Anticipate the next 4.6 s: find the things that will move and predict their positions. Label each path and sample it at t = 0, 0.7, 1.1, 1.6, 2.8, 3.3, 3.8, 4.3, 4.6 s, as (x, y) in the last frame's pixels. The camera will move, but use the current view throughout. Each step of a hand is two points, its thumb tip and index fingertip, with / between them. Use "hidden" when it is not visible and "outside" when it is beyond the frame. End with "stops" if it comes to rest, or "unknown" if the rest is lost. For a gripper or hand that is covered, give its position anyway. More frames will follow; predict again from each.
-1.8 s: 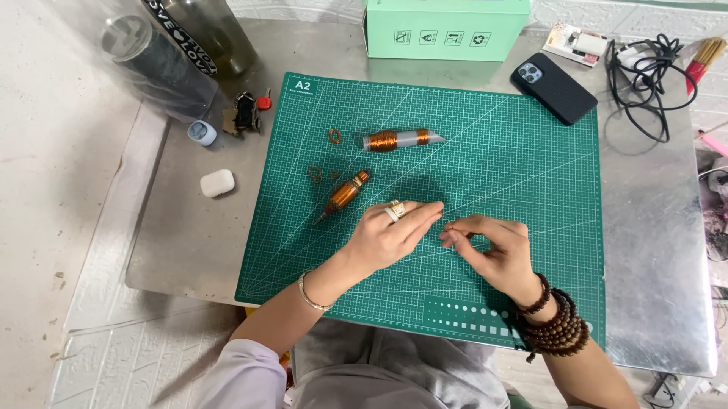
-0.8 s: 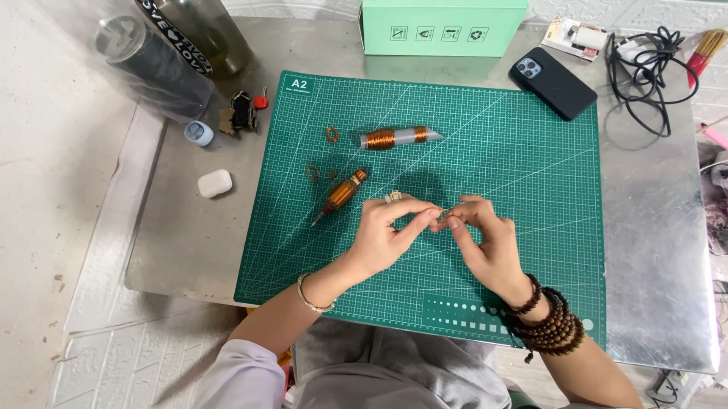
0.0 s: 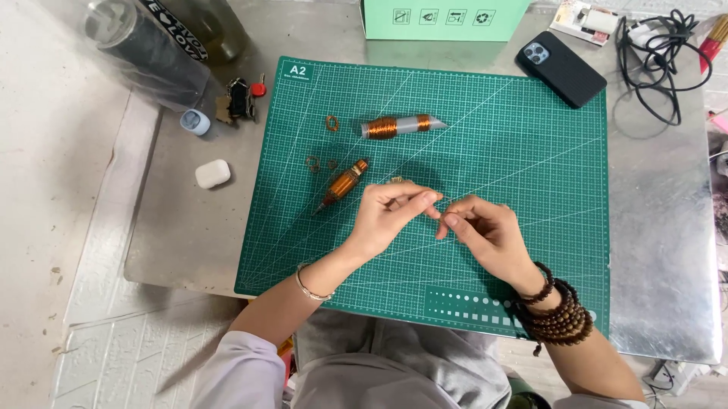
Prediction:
right hand: (447, 216)/(441, 225) (435, 233)/(428, 230) (433, 228)/(428, 226) (450, 209)/(446, 211) (444, 218)/(442, 210) (445, 218)/(449, 204) (433, 219)/(428, 214) (444, 218)/(443, 218) (443, 221)/(441, 221)

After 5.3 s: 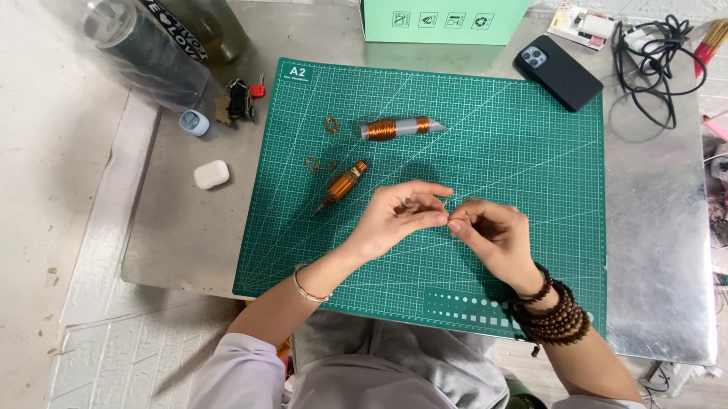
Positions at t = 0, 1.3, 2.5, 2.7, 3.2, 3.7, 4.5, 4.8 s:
left hand: (447, 219)/(454, 191) (433, 208)/(442, 214) (440, 208)/(446, 209) (432, 203)/(445, 201) (434, 197)/(442, 189) (435, 198)/(444, 193) (431, 203)/(443, 200) (433, 205)/(446, 200)

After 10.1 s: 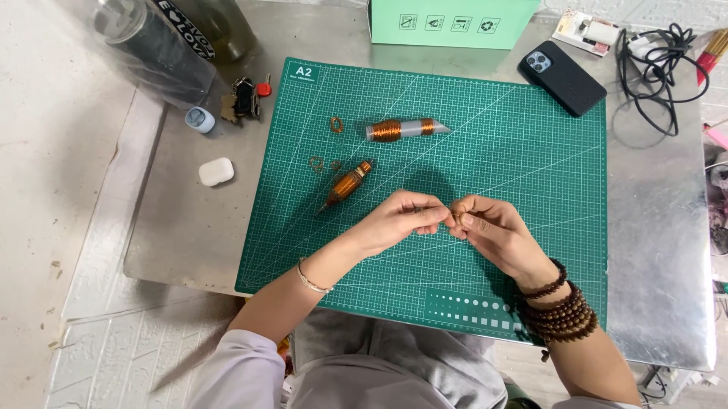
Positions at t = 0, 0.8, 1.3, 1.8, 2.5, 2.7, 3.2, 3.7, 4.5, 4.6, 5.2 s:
left hand: (447, 211)/(451, 226) (444, 209)/(453, 220) (445, 210)/(451, 208) (443, 207)/(448, 209) (444, 198)/(451, 199) (445, 201)/(451, 200) (444, 208)/(452, 209) (451, 218)/(456, 221) (449, 214)/(458, 205) (449, 215)/(461, 212) (448, 218)/(456, 214)
right hand: (457, 217)/(455, 225) (463, 218)/(461, 227) (455, 214)/(449, 221) (455, 211)/(449, 219) (457, 207)/(449, 211) (458, 206)/(452, 208) (452, 217)/(456, 211) (452, 225)/(461, 211) (456, 219)/(466, 211) (454, 220)/(466, 213) (451, 221)/(461, 214)

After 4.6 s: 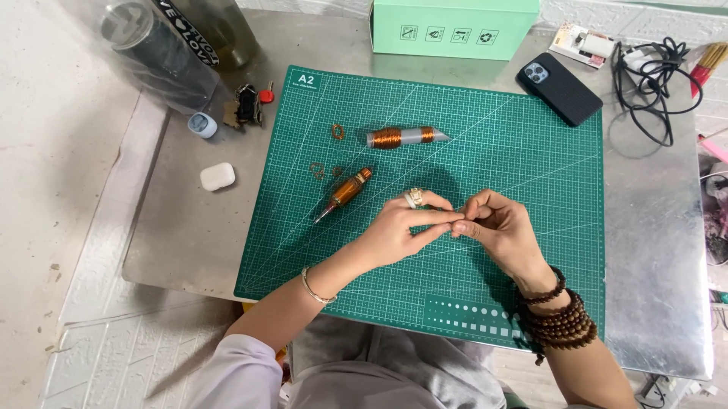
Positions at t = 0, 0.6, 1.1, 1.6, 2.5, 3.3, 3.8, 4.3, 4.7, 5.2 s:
thin copper wire piece: (460, 220) (455, 222) (452, 214) (452, 213) (450, 211) (452, 208) (493, 199) (487, 198) (460, 207) (446, 211)
left hand: (447, 223)/(459, 220) (447, 225)/(454, 222) (444, 214)/(450, 213) (442, 213)/(448, 210) (442, 212)/(446, 211) (390, 170)/(388, 163) (363, 189)/(354, 175) (367, 208)/(355, 171) (346, 193)/(343, 186) (344, 171)/(352, 154)
right hand: (452, 227)/(464, 221) (449, 229)/(459, 222) (453, 221)/(451, 220) (454, 218)/(449, 216) (455, 214)/(449, 214) (463, 202)/(460, 205) (501, 197)/(493, 200) (496, 194)/(491, 199) (471, 202)/(467, 205) (455, 207)/(454, 211)

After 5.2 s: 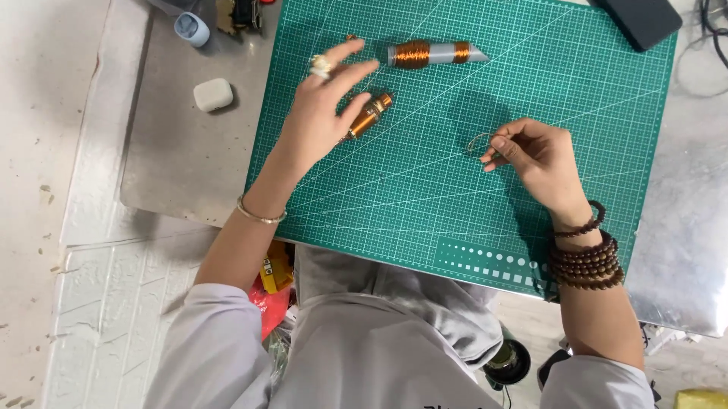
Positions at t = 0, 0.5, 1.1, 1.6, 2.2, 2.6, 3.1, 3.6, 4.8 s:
thin copper wire piece: (480, 144) (480, 142) (515, 134) (537, 136) (540, 160) (506, 180) (487, 134) (476, 143) (497, 202)
copper-wound motor armature: (364, 120) (362, 118) (370, 114) (391, 128) (381, 141) (380, 134) (362, 123) (368, 132) (399, 162)
left hand: (363, 90)/(374, 68) (369, 125)/(351, 91) (370, 131)/(349, 58) (382, 147)/(355, 59) (372, 144)/(380, 133) (367, 136)/(392, 144) (351, 135)/(369, 155) (371, 151)/(393, 110) (399, 170)/(399, 154)
right hand: (492, 141)/(489, 146) (488, 137)/(486, 145) (527, 131)/(521, 130) (551, 123)/(547, 126) (554, 157)/(550, 163) (515, 182)/(513, 182) (499, 132)/(495, 142) (487, 145)/(485, 153) (510, 207)/(508, 212)

